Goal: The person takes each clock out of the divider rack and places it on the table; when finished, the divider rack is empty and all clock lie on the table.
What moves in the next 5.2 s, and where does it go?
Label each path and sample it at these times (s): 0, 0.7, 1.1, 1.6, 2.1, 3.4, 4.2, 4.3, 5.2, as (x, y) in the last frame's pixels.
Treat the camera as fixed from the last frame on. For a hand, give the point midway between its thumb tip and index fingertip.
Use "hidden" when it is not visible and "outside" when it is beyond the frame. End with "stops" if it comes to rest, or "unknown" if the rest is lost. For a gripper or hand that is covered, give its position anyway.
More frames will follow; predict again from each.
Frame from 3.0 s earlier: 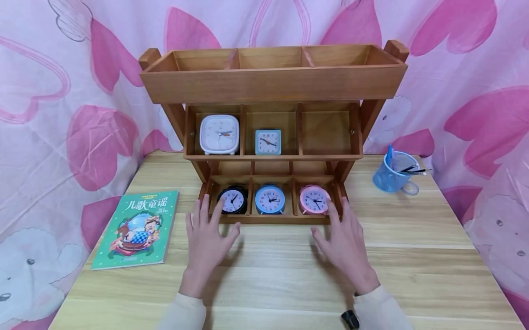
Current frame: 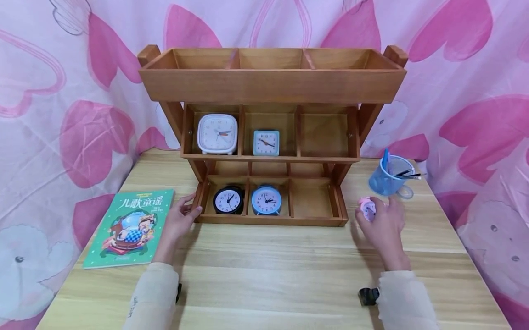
blue round alarm clock: (266, 201) (266, 201) (265, 199) (264, 197) (282, 193) (412, 229) stops
right hand: (366, 206) (266, 206) (258, 201) (258, 201) (277, 198) (415, 225) (323, 205) (299, 206) (221, 200)

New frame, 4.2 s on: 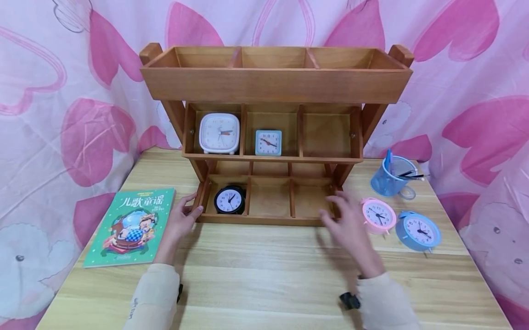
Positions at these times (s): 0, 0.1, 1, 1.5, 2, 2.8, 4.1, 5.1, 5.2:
black round alarm clock: (230, 200) (230, 200) (229, 198) (229, 197) (230, 198) (277, 194) (447, 264) stops
right hand: (325, 206) (301, 206) (222, 200) (222, 199) (223, 199) (275, 198) (454, 261) (327, 160) (310, 148)

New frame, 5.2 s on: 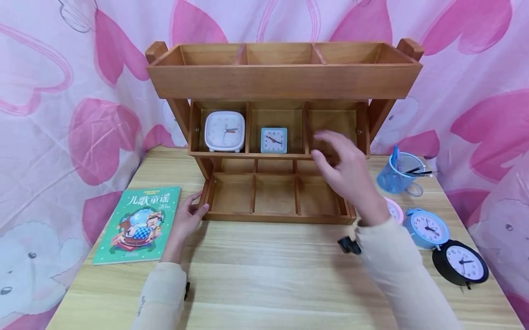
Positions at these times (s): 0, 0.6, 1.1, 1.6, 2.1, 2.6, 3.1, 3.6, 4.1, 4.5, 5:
small teal square clock: (274, 140) (274, 140) (273, 140) (284, 135) (347, 165) (382, 241) (384, 250) stops
right hand: (316, 146) (282, 134) (281, 133) (297, 124) (364, 154) (397, 233) (398, 243) (397, 245) (371, 206) (279, 146) (232, 123)

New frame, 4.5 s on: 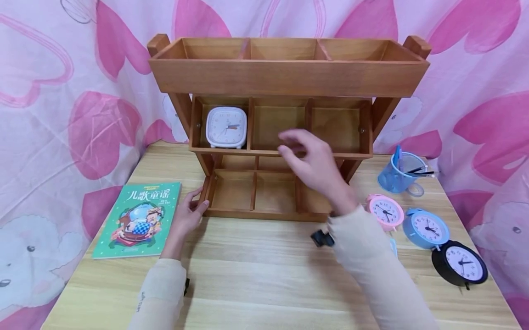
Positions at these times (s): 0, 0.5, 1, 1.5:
right hand: (282, 143) (234, 120) (230, 123) (228, 118)

